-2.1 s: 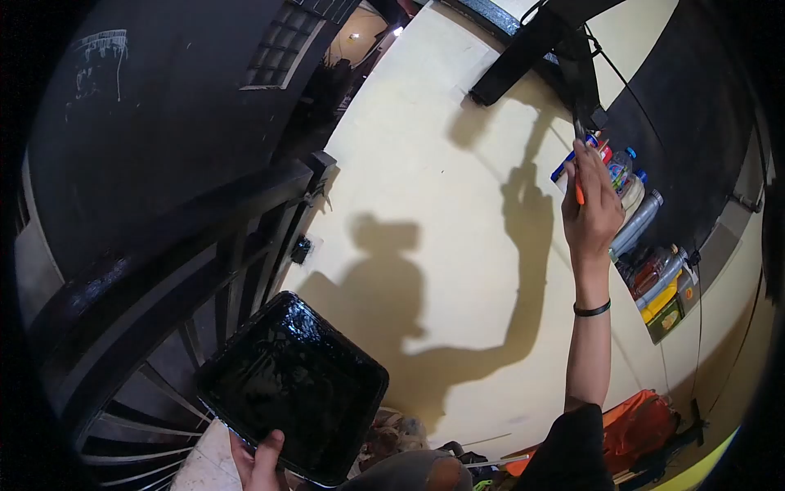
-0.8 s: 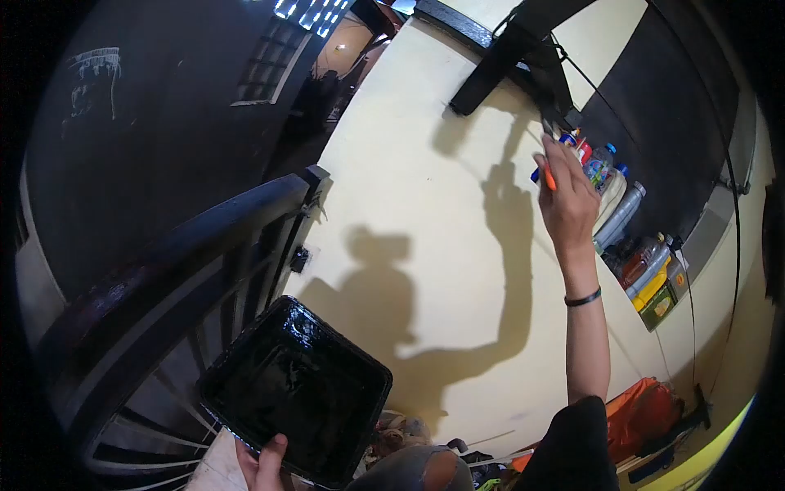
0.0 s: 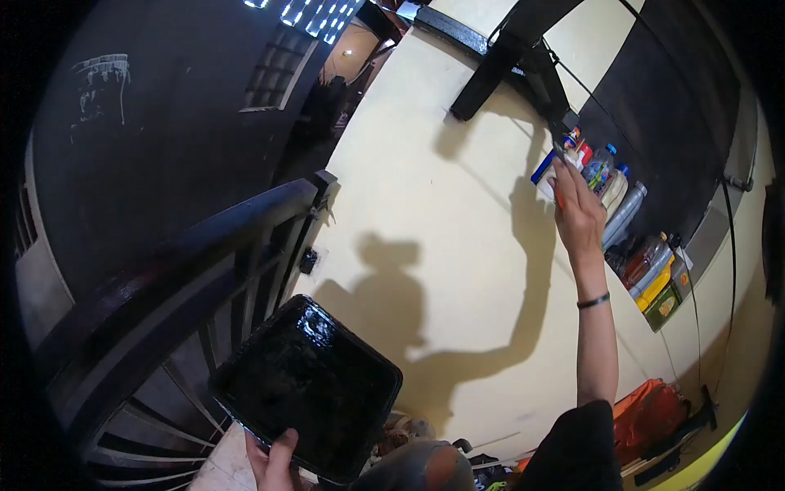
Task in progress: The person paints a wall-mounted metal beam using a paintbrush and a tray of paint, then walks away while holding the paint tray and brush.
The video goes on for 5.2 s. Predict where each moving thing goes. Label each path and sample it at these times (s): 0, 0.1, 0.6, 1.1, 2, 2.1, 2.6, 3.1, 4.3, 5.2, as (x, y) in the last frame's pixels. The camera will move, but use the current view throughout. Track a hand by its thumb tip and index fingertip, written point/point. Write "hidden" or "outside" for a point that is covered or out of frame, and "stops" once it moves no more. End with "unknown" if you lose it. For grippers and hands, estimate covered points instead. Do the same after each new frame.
black square paint tray: (307, 387) (308, 387) (314, 381) (313, 376) (298, 393) (297, 396) (289, 405) (291, 407) (270, 469) (306, 413)
paintbrush with orange-tipped handle: (558, 155) (575, 170) (491, 318) (447, 373) (375, 378) (381, 384) (385, 438) (402, 436) (409, 477) (392, 350)
left hand: (296, 432)/(275, 400) (296, 432)/(273, 400) (304, 429)/(279, 397) (301, 419)/(276, 391) (297, 433)/(272, 406) (298, 437)/(271, 408) (287, 445)/(257, 415) (287, 449)/(256, 420) outside/(262, 469) (278, 438)/(266, 407)
right hand: (553, 185)/(557, 166) (566, 199)/(574, 181) (516, 354)/(511, 327) (461, 375)/(453, 360) (386, 357)/(381, 364) (396, 361)/(389, 371) (385, 427)/(381, 428) (429, 429)/(414, 420) (442, 468)/(427, 453) (418, 304)/(398, 331)

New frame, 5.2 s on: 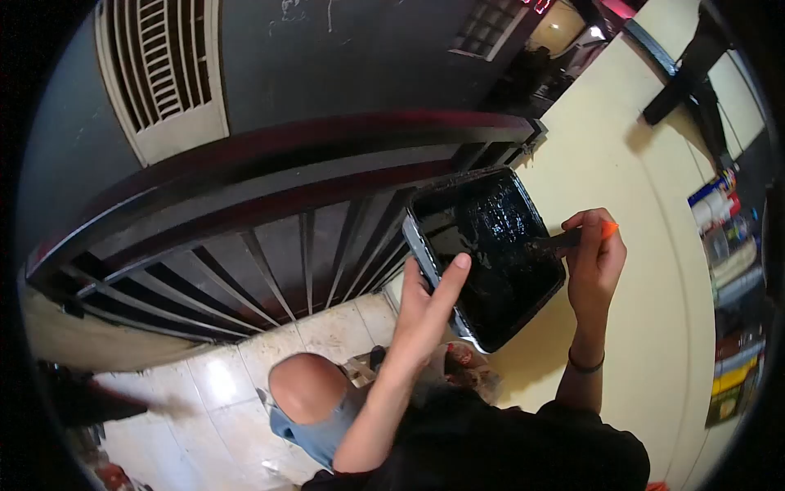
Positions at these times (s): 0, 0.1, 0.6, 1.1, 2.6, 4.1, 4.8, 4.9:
black square paint tray: (485, 255) (499, 246) (551, 238) (568, 236) (539, 200) (526, 237) (495, 263) (492, 267)
paintbrush with orange-tipped handle: (562, 241) (579, 223) (619, 216) (640, 251) (588, 188) (598, 276) (602, 140) (612, 111)
left hand: (462, 256)/(449, 247) (483, 247)/(461, 239) (536, 246)/(506, 239) (553, 237)/(525, 231) (531, 202)/(515, 200) (509, 237)/(500, 226) (473, 258)/(471, 252) (470, 261)/(468, 254)
right hand: (592, 213)/(571, 231) (606, 199)/(586, 214) (647, 201)/(622, 206) (666, 247)/(644, 246) (603, 179)/(597, 188) (627, 289)/(609, 283) (606, 163)/(592, 160) (613, 133)/(602, 128)

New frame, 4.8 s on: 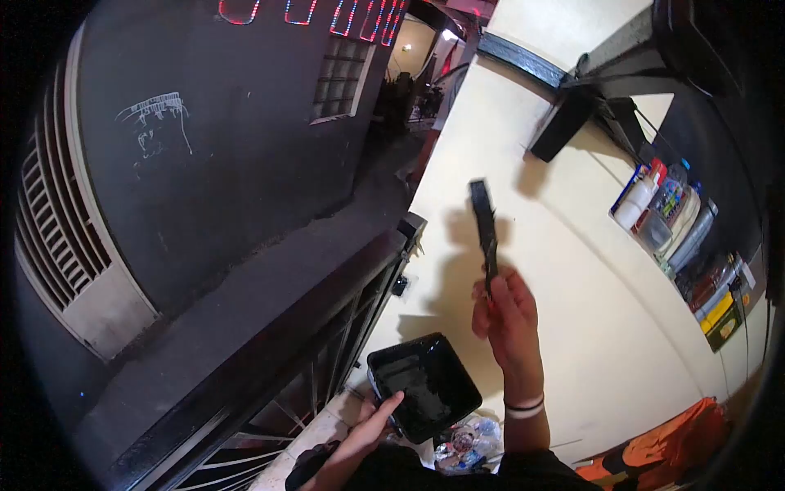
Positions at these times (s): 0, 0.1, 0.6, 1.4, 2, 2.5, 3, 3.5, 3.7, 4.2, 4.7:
black square paint tray: (424, 385) (424, 388) (412, 381) stops
paintbrush with orange-tipped handle: (488, 243) (492, 197) (495, 122) (496, 120) (504, 120) (495, 120) (506, 127) (499, 116) (510, 125) (499, 118) (490, 108)
left hand: (401, 396)/(397, 383) (400, 396)/(396, 383) (389, 395)/(381, 386) (388, 392)/(376, 384) stops
right hand: (500, 276)/(483, 271) (500, 231)/(485, 223) (499, 139)/(487, 131) (492, 135)/(487, 122) (507, 132)/(497, 120) (495, 130)/(486, 117) (494, 141)/(491, 134) (486, 131)/(485, 130) (497, 134)/(498, 133) (491, 133)/(493, 131) (479, 122)/(483, 121)

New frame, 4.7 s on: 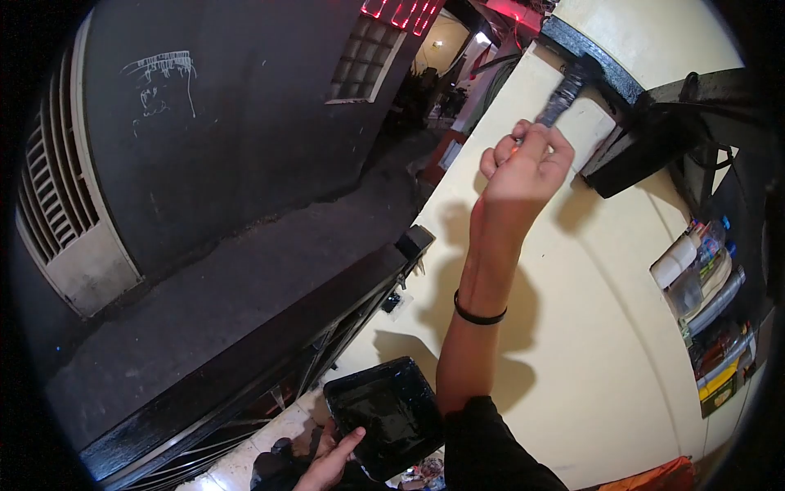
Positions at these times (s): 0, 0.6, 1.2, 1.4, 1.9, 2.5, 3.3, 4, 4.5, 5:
paintbrush with orange-tipped handle: (553, 109) (565, 133) (553, 111) (543, 112) (529, 100) (539, 107) (544, 119) (546, 124) (553, 130) (566, 151)
right hand: (535, 124)/(539, 125) (546, 145)/(550, 145) (539, 126)/(536, 123) (534, 136)/(530, 132) (526, 119)/(518, 115) (531, 126)/(530, 120) (535, 135)/(524, 128) (542, 137)/(536, 127) (545, 139)/(539, 129) (564, 159)/(552, 154)

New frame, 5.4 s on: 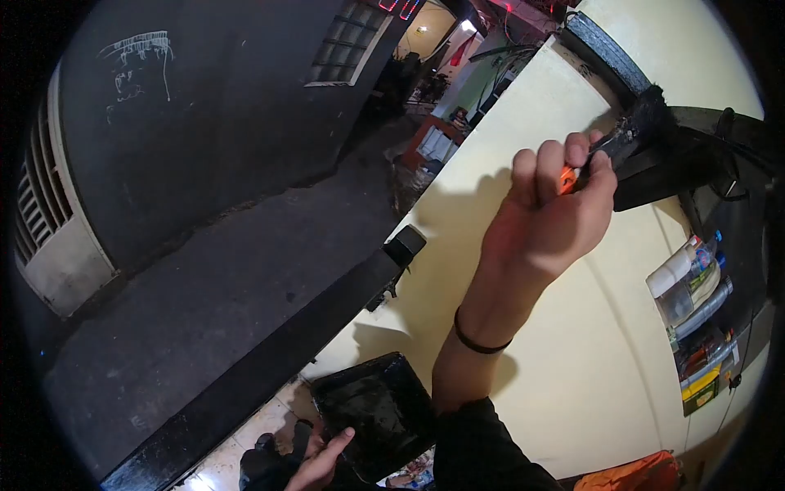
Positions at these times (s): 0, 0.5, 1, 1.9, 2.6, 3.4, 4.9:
black square paint tray: (373, 415) (374, 414) (379, 408) (378, 398) (370, 397) (372, 395) (369, 407)
paintbrush with orange-tipped handle: (608, 147) (626, 142) (629, 115) (625, 105) (579, 135) (608, 170) (670, 179)
left hand: (350, 431)/(335, 412) (350, 431)/(340, 412) (356, 424)/(350, 402) (348, 413)/(336, 392) (347, 414)/(343, 393) (353, 414)/(345, 391) (345, 426)/(339, 403)
right hand: (599, 153)/(593, 136) (620, 148)/(617, 129) (630, 130)/(620, 107) (624, 121)/(617, 106) (587, 145)/(578, 123) (609, 182)/(602, 151) (672, 218)/(677, 194)

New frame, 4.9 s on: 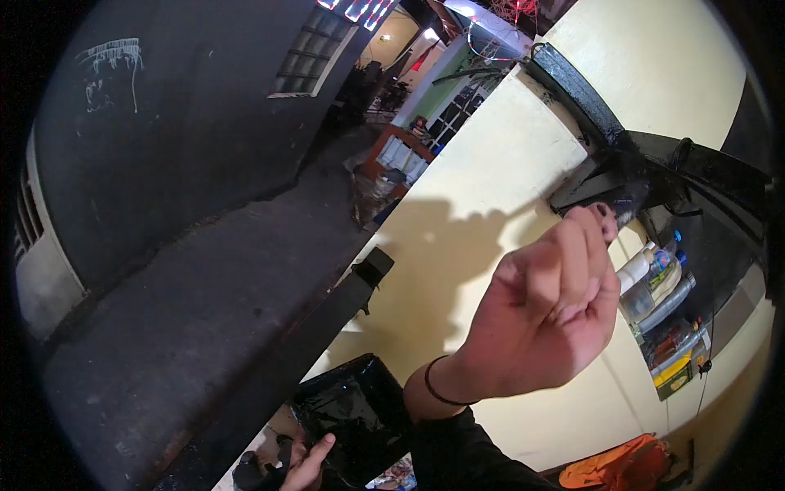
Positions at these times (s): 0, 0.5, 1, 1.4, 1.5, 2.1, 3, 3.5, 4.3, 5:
black square paint tray: (353, 417) (352, 419) (351, 421) (367, 429) (366, 432) (351, 412) (355, 401) (363, 419) (366, 438) (364, 440)
paintbrush with orange-tipped handle: (616, 218) (607, 248) (603, 258) (629, 287) (632, 297) (533, 196) (531, 266) (654, 191) (558, 127) (567, 102)
left hand: (334, 437)/(325, 416) (331, 439)/(320, 419) (334, 440)/(320, 417) (348, 448)/(332, 425) (342, 444)/(330, 424) (339, 427)/(313, 411) (341, 419)/(317, 403) (349, 437)/(334, 416) (352, 452)/(337, 428) (351, 456)/(339, 434)
right hand: (616, 249)/(620, 232) (606, 267)/(613, 248) (601, 283)/(600, 255) (620, 313)/(613, 274) (617, 321)/(609, 284) (537, 213)/(529, 193) (532, 297)/(507, 275) (707, 214)/(712, 188) (545, 97)/(575, 113) (557, 73)/(572, 72)

